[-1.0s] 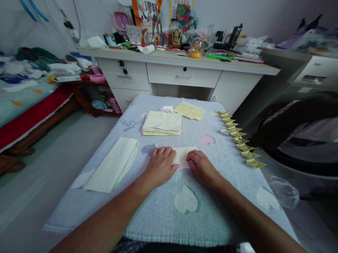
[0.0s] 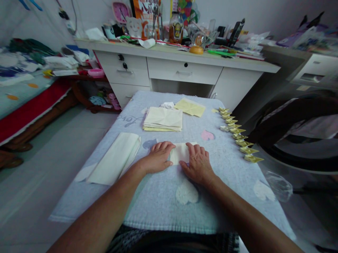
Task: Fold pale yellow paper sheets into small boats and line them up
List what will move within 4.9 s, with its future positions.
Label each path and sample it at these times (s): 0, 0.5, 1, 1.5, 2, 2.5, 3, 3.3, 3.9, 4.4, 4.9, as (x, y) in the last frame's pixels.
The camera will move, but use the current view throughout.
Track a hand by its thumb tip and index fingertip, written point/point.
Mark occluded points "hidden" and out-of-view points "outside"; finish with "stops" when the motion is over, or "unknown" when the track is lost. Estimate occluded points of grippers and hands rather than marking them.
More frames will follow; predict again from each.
pale yellow folded paper sheet: (183, 153) (184, 153) (184, 153) (185, 153) (186, 155) (184, 146) (184, 151) (182, 147) (182, 148) (186, 154) (183, 152)
left hand: (170, 163)/(175, 148) (170, 162)/(175, 148) (170, 163)/(176, 148) (174, 161)/(174, 140) (175, 161)/(171, 134) (171, 142)/(170, 147) (174, 143)/(173, 140) (173, 144)/(174, 141) (168, 145)/(172, 146) (167, 145)/(172, 145) (172, 146)/(170, 141)
right hand: (181, 161)/(186, 145) (196, 160)/(200, 141) (205, 159)/(205, 141) (185, 148)/(186, 142) (188, 149)/(187, 145) (189, 140)/(192, 143) (189, 154)/(185, 147) (176, 164)/(172, 155) (173, 170)/(173, 157) (191, 188)/(185, 176) (189, 170)/(183, 158)

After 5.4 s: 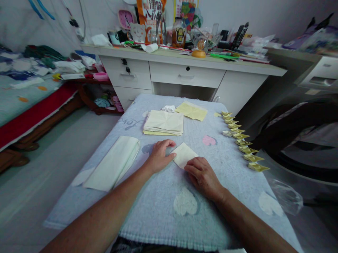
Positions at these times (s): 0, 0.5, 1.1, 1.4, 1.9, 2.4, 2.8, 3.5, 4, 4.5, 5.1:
pale yellow folded paper sheet: (185, 157) (188, 155) (188, 164) (187, 165) (187, 157) (183, 151) (185, 157) stops
left hand: (173, 154)/(175, 146) (178, 155)/(178, 155) (179, 155)/(179, 152) (182, 158)/(178, 159) (180, 153)/(179, 150) (176, 151)/(171, 139) (180, 156)/(177, 142) (178, 160)/(182, 144) (175, 161)/(179, 146) (173, 167)/(180, 166) (178, 168)/(180, 167)
right hand: (189, 171)/(184, 171) (196, 161)/(195, 157) (199, 156)/(199, 157) (198, 157)/(197, 152) (196, 158)/(198, 146) (201, 171)/(195, 151) (192, 171)/(185, 165) (190, 168)/(185, 167) (188, 177)/(187, 177) (187, 171)/(190, 175) (189, 167)/(193, 173)

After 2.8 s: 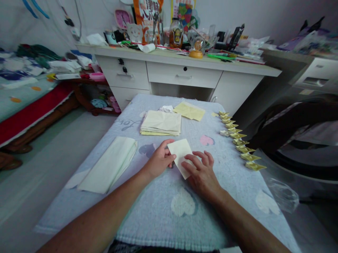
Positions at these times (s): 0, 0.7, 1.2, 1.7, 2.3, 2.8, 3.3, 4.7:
left hand: (177, 156)/(174, 142) (176, 161)/(180, 144) (172, 161)/(176, 146) (171, 167)/(178, 166) (175, 168)/(177, 167) (175, 166)/(176, 166) (167, 165)/(177, 162) (178, 166)/(177, 162)
right hand: (190, 171)/(182, 165) (188, 168)/(182, 167) (185, 178)/(185, 177) (185, 171)/(187, 175) (186, 167)/(191, 173) (190, 167)/(192, 172) stops

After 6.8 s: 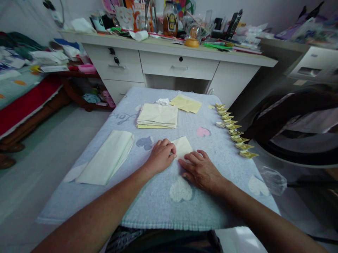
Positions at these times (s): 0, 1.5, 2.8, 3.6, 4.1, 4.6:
pale yellow folded paper sheet: (182, 149) (185, 146) (179, 155) (177, 156) stops
left hand: (174, 155)/(174, 154) (176, 149)/(169, 133) (174, 154)/(176, 145) stops
right hand: (184, 175)/(179, 163) (187, 138)/(191, 138) (183, 148)/(186, 139) (184, 154)/(179, 153) (185, 155)/(177, 153) (182, 158)/(177, 156)

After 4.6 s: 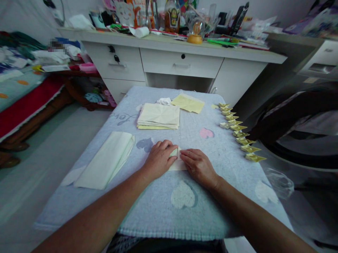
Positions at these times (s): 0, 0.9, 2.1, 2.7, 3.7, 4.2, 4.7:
right hand: (185, 161)/(179, 158) (187, 152)/(185, 154) (185, 159)/(177, 157) (184, 159)/(178, 158) (184, 162)/(177, 156) stops

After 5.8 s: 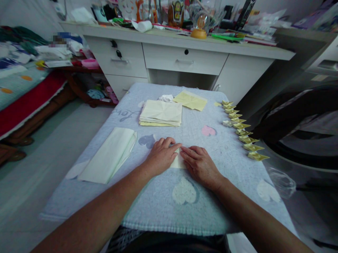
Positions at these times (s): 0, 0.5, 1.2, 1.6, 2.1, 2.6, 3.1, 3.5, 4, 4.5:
left hand: (175, 154)/(182, 145) (175, 154)/(182, 144) (175, 154)/(182, 147) (175, 154)/(181, 147) (178, 164)/(180, 143) (173, 151)/(175, 151) (171, 150)/(174, 151) (171, 152)/(176, 153) (170, 154)/(177, 155) (173, 154)/(177, 155)
right hand: (185, 162)/(179, 154) (185, 162)/(179, 154) (193, 168)/(186, 161) (206, 174)/(200, 172) (187, 154)/(183, 152) (188, 157)/(179, 147) (186, 152)/(180, 148) stops

